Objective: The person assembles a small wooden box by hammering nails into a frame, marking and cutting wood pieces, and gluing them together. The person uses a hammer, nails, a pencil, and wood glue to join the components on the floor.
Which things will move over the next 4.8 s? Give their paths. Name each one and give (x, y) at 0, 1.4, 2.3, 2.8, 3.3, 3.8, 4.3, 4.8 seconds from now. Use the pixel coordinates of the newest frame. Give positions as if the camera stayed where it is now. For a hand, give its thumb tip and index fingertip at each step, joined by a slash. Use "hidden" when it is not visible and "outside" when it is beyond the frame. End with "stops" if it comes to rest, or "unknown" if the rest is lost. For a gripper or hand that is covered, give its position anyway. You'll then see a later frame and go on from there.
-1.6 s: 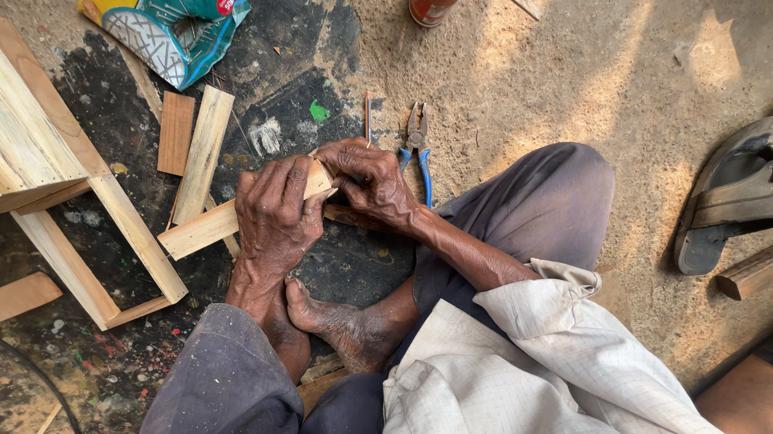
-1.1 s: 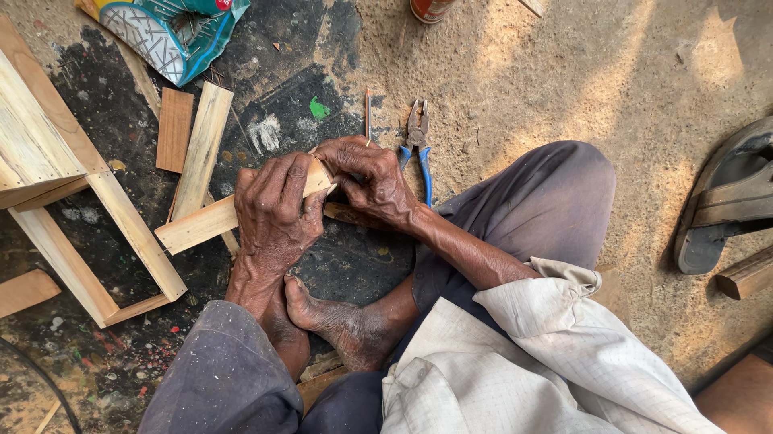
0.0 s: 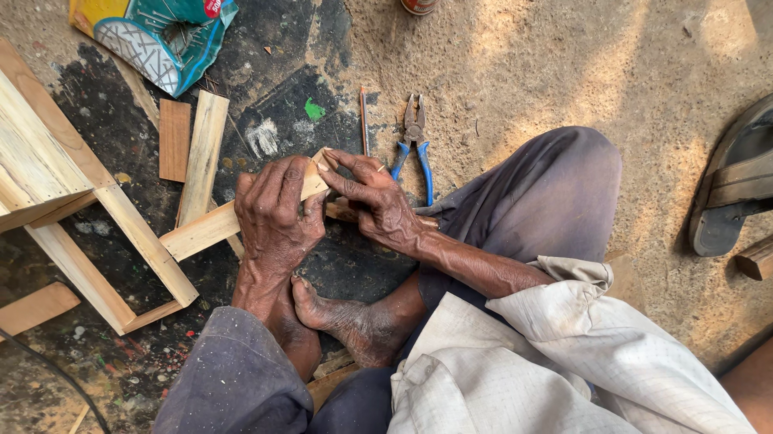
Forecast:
long pale wooden slat: (242, 213) (260, 194) stops
hammer with wooden handle: (348, 213) (423, 197) (384, 191) (382, 178) (377, 184) (381, 183) (393, 187) (401, 176)
left hand: (318, 192)/(306, 158) (333, 173)/(328, 142) (335, 171)/(331, 147) (337, 170)/(332, 151) (337, 167)/(334, 149) (330, 169)/(331, 151) (338, 169)/(331, 147) (338, 168)/(331, 144)
right hand: (339, 210)/(322, 169) (426, 214)/(428, 177) (403, 193)/(376, 177) (417, 195)/(379, 170) (409, 188)/(377, 173) (405, 190)/(376, 172) (402, 188)/(384, 172) (412, 194)/(385, 164)

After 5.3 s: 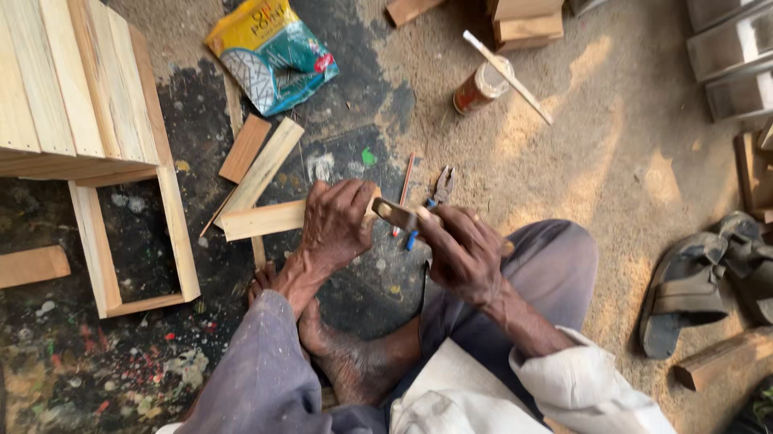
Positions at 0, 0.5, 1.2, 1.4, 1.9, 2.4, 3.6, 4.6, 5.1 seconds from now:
long pale wooden slat: (300, 215) (292, 223) (285, 225) (284, 231) (297, 217) (333, 228) (291, 224) (273, 225) (280, 234)
short reddish wood piece: hidden (367, 199) (359, 201) (352, 209) (363, 208) (395, 246) (365, 230) (349, 215) hidden
hammer with wooden handle: (426, 223) (426, 222) (411, 224) (416, 229) (372, 252) (413, 272) stops
left hand: (378, 206)/(372, 187) (354, 216)/(356, 189) (342, 224)/(342, 191) (327, 234)/(326, 201) (335, 238)/(324, 202) (363, 269)/(358, 229) (346, 253)/(342, 218) (339, 231)/(339, 197) (345, 232)/(343, 198)
right hand: (427, 235)/(414, 207) (416, 239)/(430, 207) (400, 245)/(415, 215) (402, 247)/(414, 218) (367, 270)/(376, 229) (418, 243)/(415, 221) (398, 235)/(398, 209) (356, 225)/(341, 197) (358, 221)/(342, 196)

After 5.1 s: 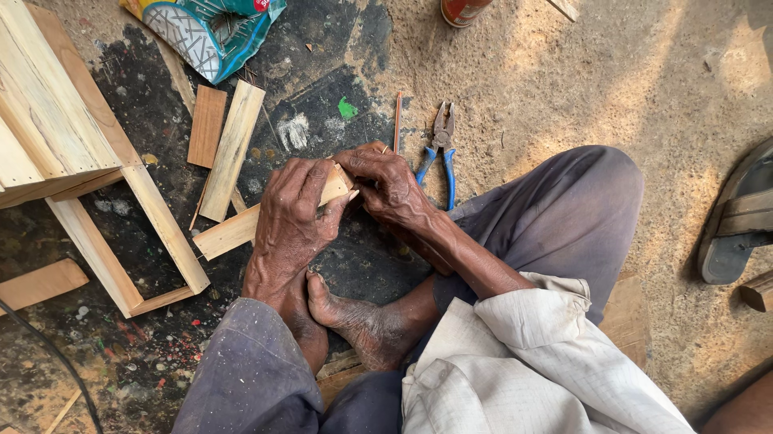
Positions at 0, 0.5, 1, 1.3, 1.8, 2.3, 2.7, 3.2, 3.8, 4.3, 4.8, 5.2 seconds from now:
long pale wooden slat: (271, 215) (271, 206) (280, 198) (254, 212) (153, 258) (160, 228) (233, 204) (246, 198) (252, 211) (264, 206) (297, 216) (280, 205)
short reddish wood piece: hidden hidden hidden (346, 185) (220, 286) (187, 294) (188, 276) (188, 254) (189, 230) (200, 222) (231, 237) hidden
short reddish wood piece: (207, 127) (207, 127) (207, 127) (207, 127) (207, 147) (212, 111) (377, 180) (364, 192) (338, 158) (336, 155) (329, 158) (310, 163)
left hand: (341, 198)/(330, 162) (360, 203)/(336, 156) (243, 211)/(263, 196) (214, 212)/(221, 194) (161, 251)/(138, 221) (190, 233)/(162, 202) (254, 216)/(222, 176) (268, 209)/(239, 165) (294, 209)/(273, 162) (302, 209)/(284, 158) (328, 200)/(318, 169) (306, 203)/(286, 175)
right hand: (354, 182)/(330, 159) (363, 187)/(343, 161) (370, 188)/(348, 163) (358, 197)/(340, 156) (224, 111)/(176, 118) (234, 110)/(234, 106) (377, 194)/(356, 140) (371, 174)/(346, 146) (353, 174)/(330, 137) (351, 173)/(328, 121) (349, 166)/(329, 118) (328, 176)/(314, 152)

